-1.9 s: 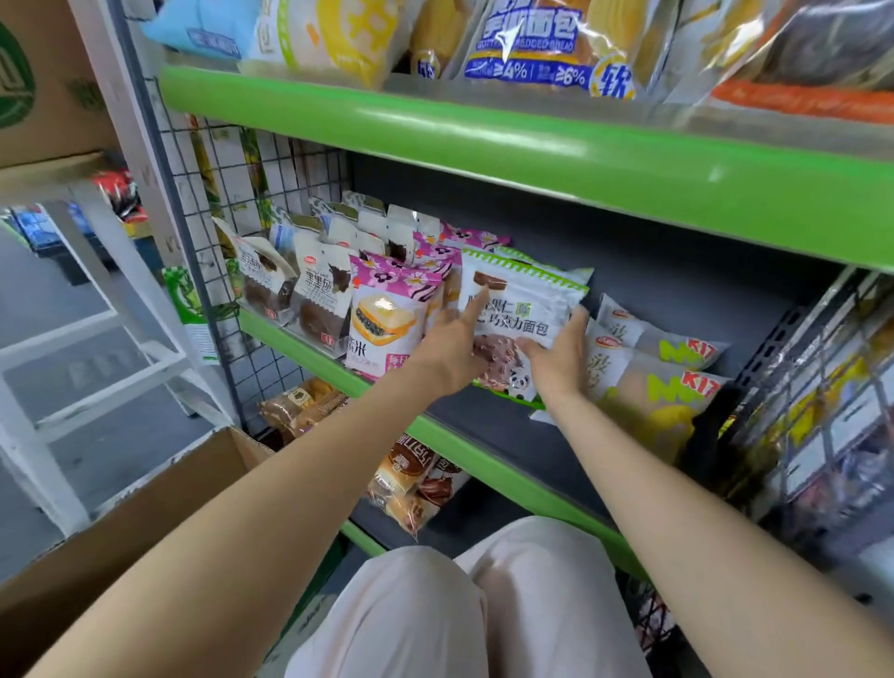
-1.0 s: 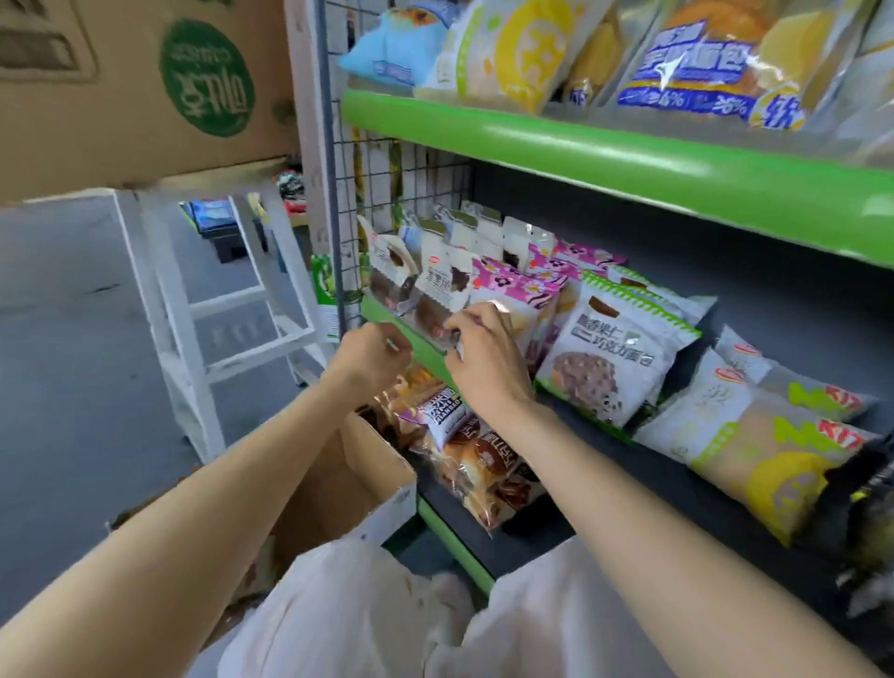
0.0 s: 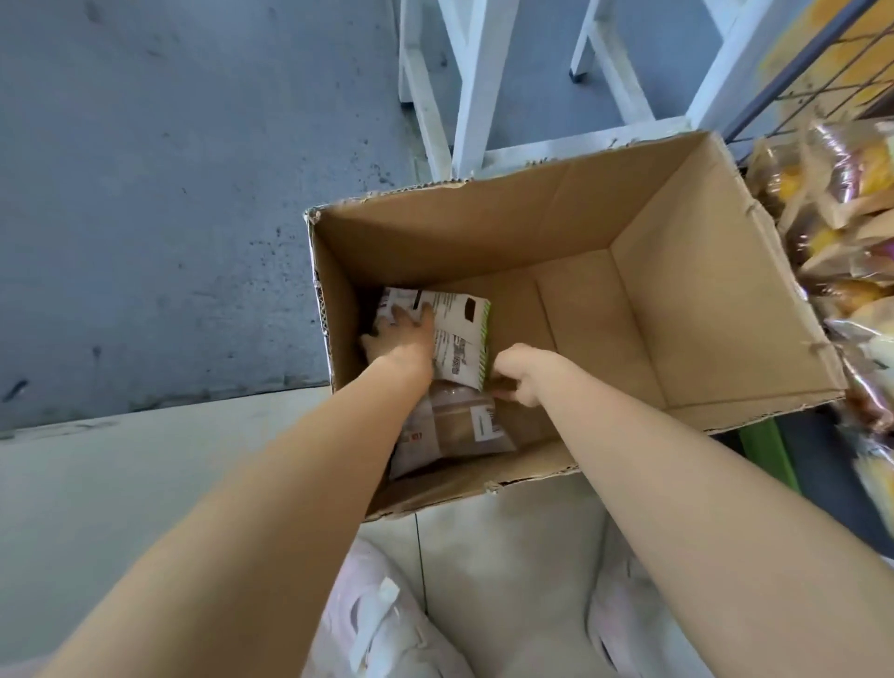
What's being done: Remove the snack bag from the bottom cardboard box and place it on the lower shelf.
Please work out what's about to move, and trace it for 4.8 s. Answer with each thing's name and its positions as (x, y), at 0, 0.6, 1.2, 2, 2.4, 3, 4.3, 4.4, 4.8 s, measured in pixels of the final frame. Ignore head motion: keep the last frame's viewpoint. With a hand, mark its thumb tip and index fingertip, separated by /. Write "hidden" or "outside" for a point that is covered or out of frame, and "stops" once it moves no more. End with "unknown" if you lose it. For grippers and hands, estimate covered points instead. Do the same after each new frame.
white and green chocolate bread bag: (436, 335) (473, 297) hidden hidden hidden hidden hidden hidden hidden
clear and yellow pineapple bread bag: (454, 426) (566, 355) hidden hidden hidden hidden hidden hidden hidden
left hand: (426, 367)/(423, 303) (441, 269)/(461, 280) unknown
right hand: (496, 371)/(487, 371) (568, 268)/(590, 287) unknown

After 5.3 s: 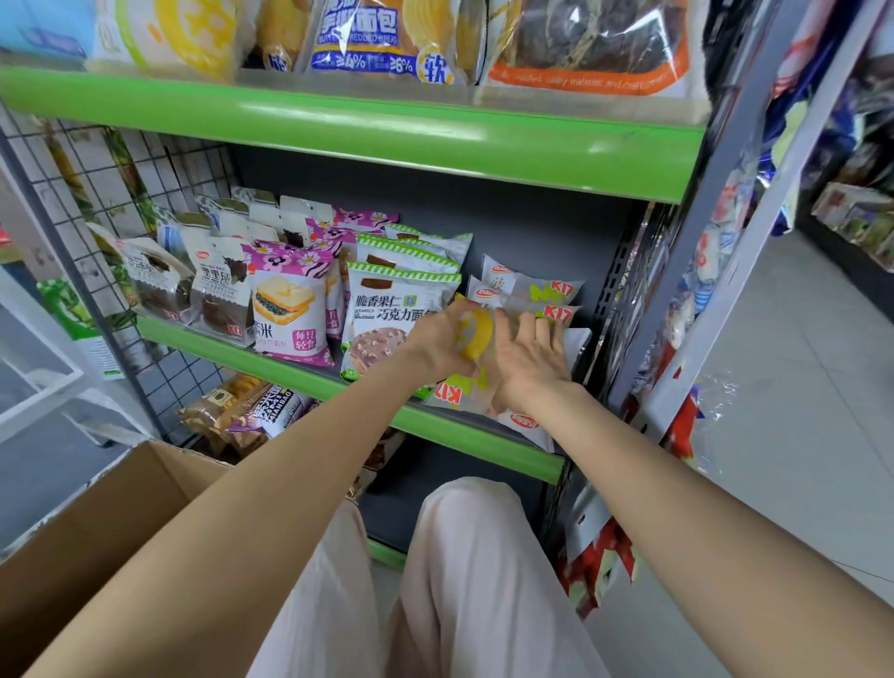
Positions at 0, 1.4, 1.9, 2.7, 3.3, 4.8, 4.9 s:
white and green chocolate bread bag: (394, 324) (394, 324) (394, 324) (394, 324) (394, 324) (401, 306) (403, 305)
clear and yellow pineapple bread bag: (492, 366) (502, 354) (512, 366) (520, 368) (528, 366) (517, 378) (517, 378)
left hand: (479, 373)/(475, 307) (476, 385)/(464, 283) (484, 377)/(485, 288) (485, 371)/(497, 293) (493, 357)/(508, 291) (412, 339)/(352, 256) (415, 337)/(351, 255)
right hand: (492, 412)/(503, 305) (495, 355)/(497, 311) (514, 282)/(522, 258) (518, 279)/(529, 276) (548, 263)/(541, 258) (397, 246)/(419, 225) (395, 245)/(415, 230)

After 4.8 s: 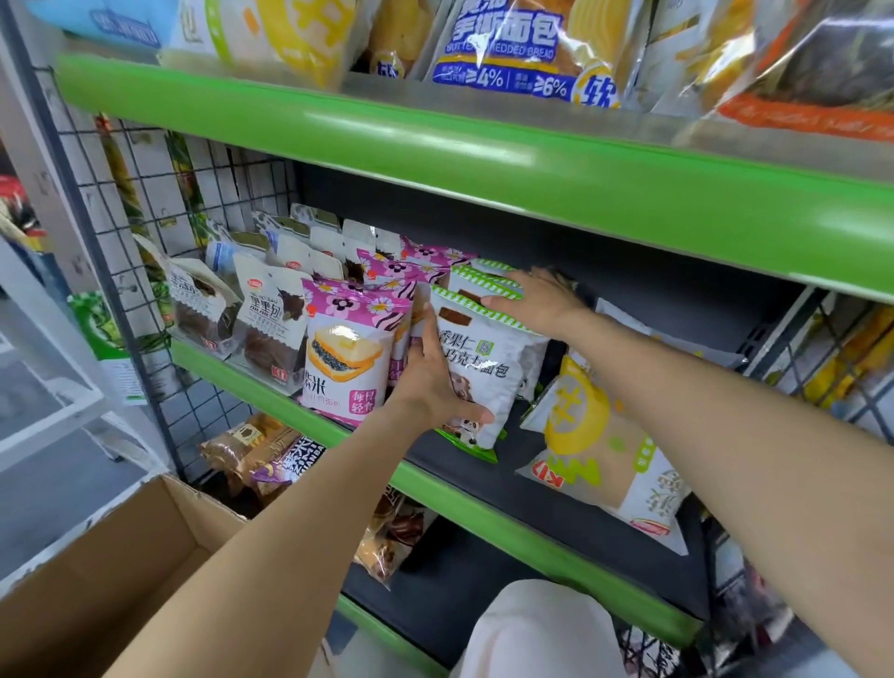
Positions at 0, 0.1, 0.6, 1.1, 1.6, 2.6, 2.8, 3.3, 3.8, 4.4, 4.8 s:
white and green chocolate bread bag: (486, 289) (481, 287) (514, 298) (530, 307) stops
white and green chocolate bread bag: (479, 369) (482, 368) (496, 373) (476, 397) stops
pink and white purple-rice sandwich bag: (346, 355) (346, 355) (346, 355) (366, 340) (370, 341) (366, 351) (350, 351) stops
white-topped dark cake pack: (200, 301) (200, 301) (200, 301) (200, 301) (200, 301) (200, 301) (200, 301) (200, 301) (200, 301) (205, 279) (207, 276)
left hand: (492, 413)/(428, 303) (495, 412)/(427, 302) (506, 405)/(431, 312) (389, 353)/(318, 305) (389, 357)/(311, 284) (362, 361)/(315, 302) (308, 353)/(250, 307) (303, 343)/(245, 272) (260, 319)/(223, 294) (244, 305)/(217, 260) (237, 310)/(212, 255)
right hand: (482, 297)/(505, 271) (480, 295)/(500, 277) (464, 317)/(485, 276) (437, 305)/(449, 268) (380, 261)/(389, 264) (367, 306)/(372, 289) (350, 257)/(356, 238) (337, 252)/(356, 259) (297, 242)/(306, 237) (278, 276)/(262, 239) (289, 301)/(250, 241)

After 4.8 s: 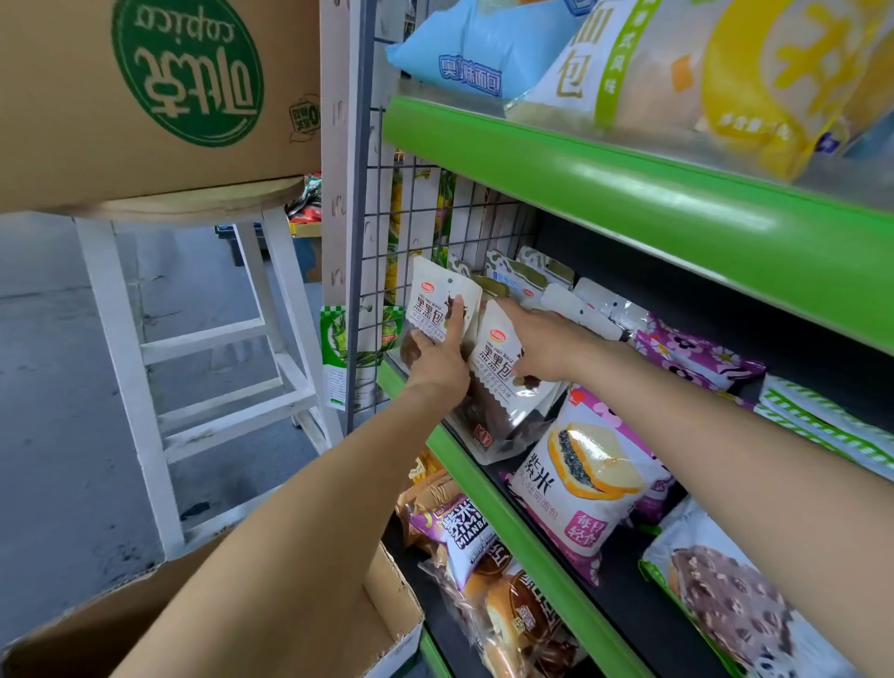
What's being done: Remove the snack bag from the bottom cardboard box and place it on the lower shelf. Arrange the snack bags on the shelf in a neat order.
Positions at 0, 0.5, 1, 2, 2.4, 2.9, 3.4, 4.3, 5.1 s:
white-topped dark cake pack: (503, 384) (489, 404) (500, 393) (487, 398) stops
left hand: (452, 356)/(447, 294) (446, 382)/(446, 310) (456, 364)/(446, 341) (249, 337)/(255, 350) outside unknown
right hand: (515, 368)/(492, 292) (499, 415)/(477, 333) (490, 350)/(482, 300) (350, 352)/(346, 345) outside/(140, 10) unknown

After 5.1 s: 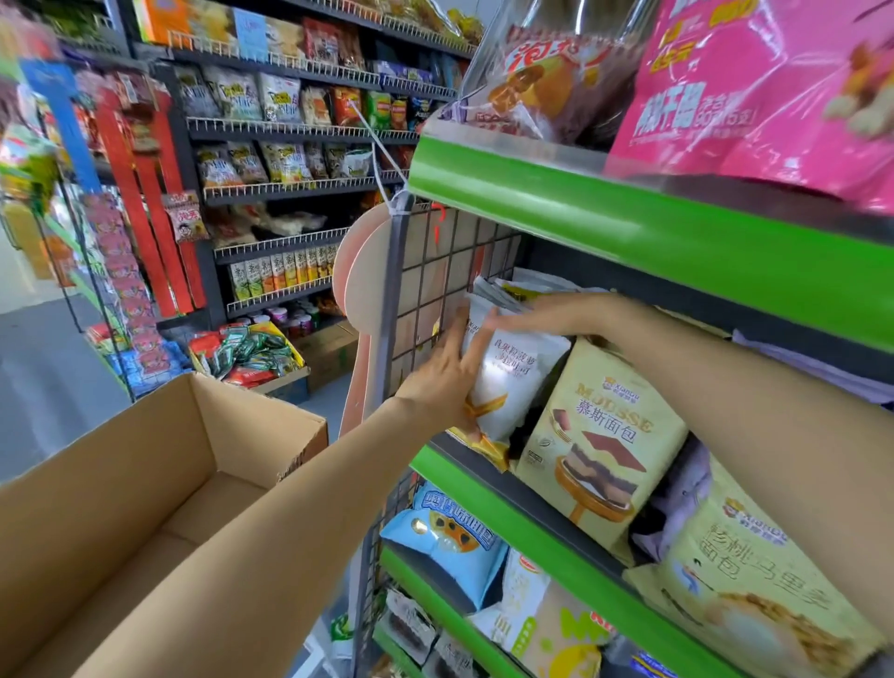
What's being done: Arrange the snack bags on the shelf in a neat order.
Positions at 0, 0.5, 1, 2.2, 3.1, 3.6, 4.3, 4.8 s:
white and gold toast bag: (506, 380) (504, 374) (509, 377) (478, 378) stops
pale yellow walnut bread bag: (761, 580) (761, 580) (761, 580) (761, 580) (792, 581) (741, 545) (725, 531) (740, 546)
lilac snack bag: (812, 428) (812, 428) (812, 428) (812, 428) (796, 418) (769, 410) (757, 399) (767, 407)
left hand: (479, 436)/(492, 306) (485, 431)/(489, 303) (497, 398)/(513, 309) (607, 490)/(620, 347) (809, 661)/(832, 471) (725, 588)/(761, 434) (732, 586)/(758, 417) (806, 620)/(772, 456)
right hand: (477, 320)/(507, 318) (551, 285)/(555, 285) (560, 300)/(561, 294) (630, 363)/(641, 311) (834, 416)/(830, 437) (808, 432)/(767, 415) (809, 448)/(764, 403) (769, 410)/(818, 443)

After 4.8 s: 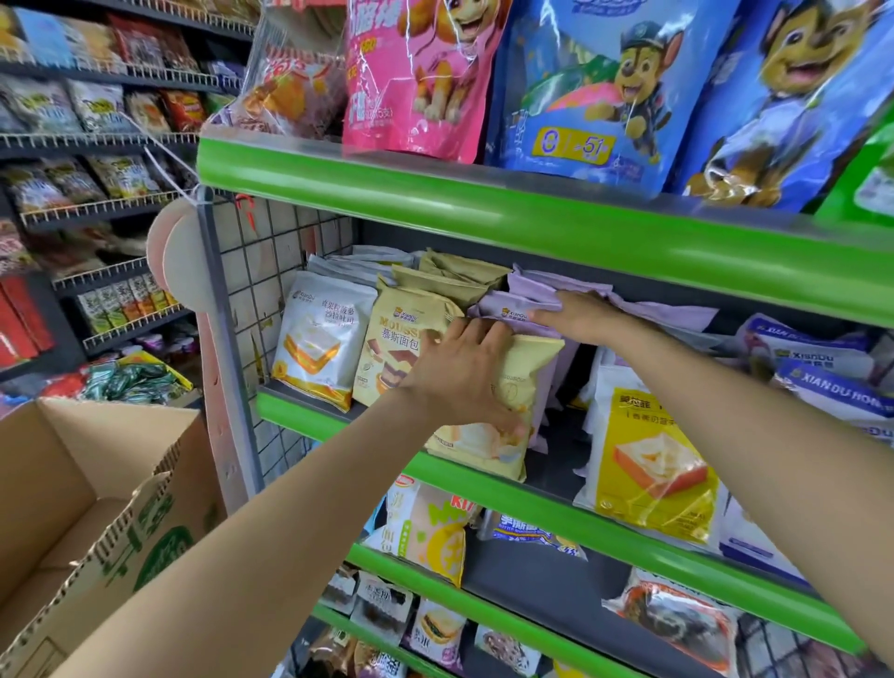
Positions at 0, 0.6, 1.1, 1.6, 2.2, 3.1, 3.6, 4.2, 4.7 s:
yellow Molafei toast bag: (657, 461) (657, 461) (657, 461) (657, 461) (661, 457) (623, 446) (626, 438) (627, 441) (636, 439)
lilac snack bag: (702, 367) (702, 367) (702, 367) (702, 367) (702, 367) (656, 358) stops
lilac snack bag: (517, 310) (514, 303) (540, 298) (531, 308) (524, 311) stops
left hand: (525, 429)/(505, 337) (539, 405)/(518, 314) (561, 333)/(529, 306) (559, 338)/(540, 312) (658, 404)/(637, 348) (613, 463)/(633, 346) (607, 469)/(649, 342) (607, 470)/(648, 349) (612, 471)/(661, 345)
right hand: (516, 312)/(550, 328) (525, 306)/(541, 292) (566, 305)/(576, 320) (550, 286)/(549, 289) (663, 313)/(653, 325) (681, 320)/(669, 326) (643, 325)/(636, 328) (630, 336)/(659, 342) (624, 325)/(641, 310)

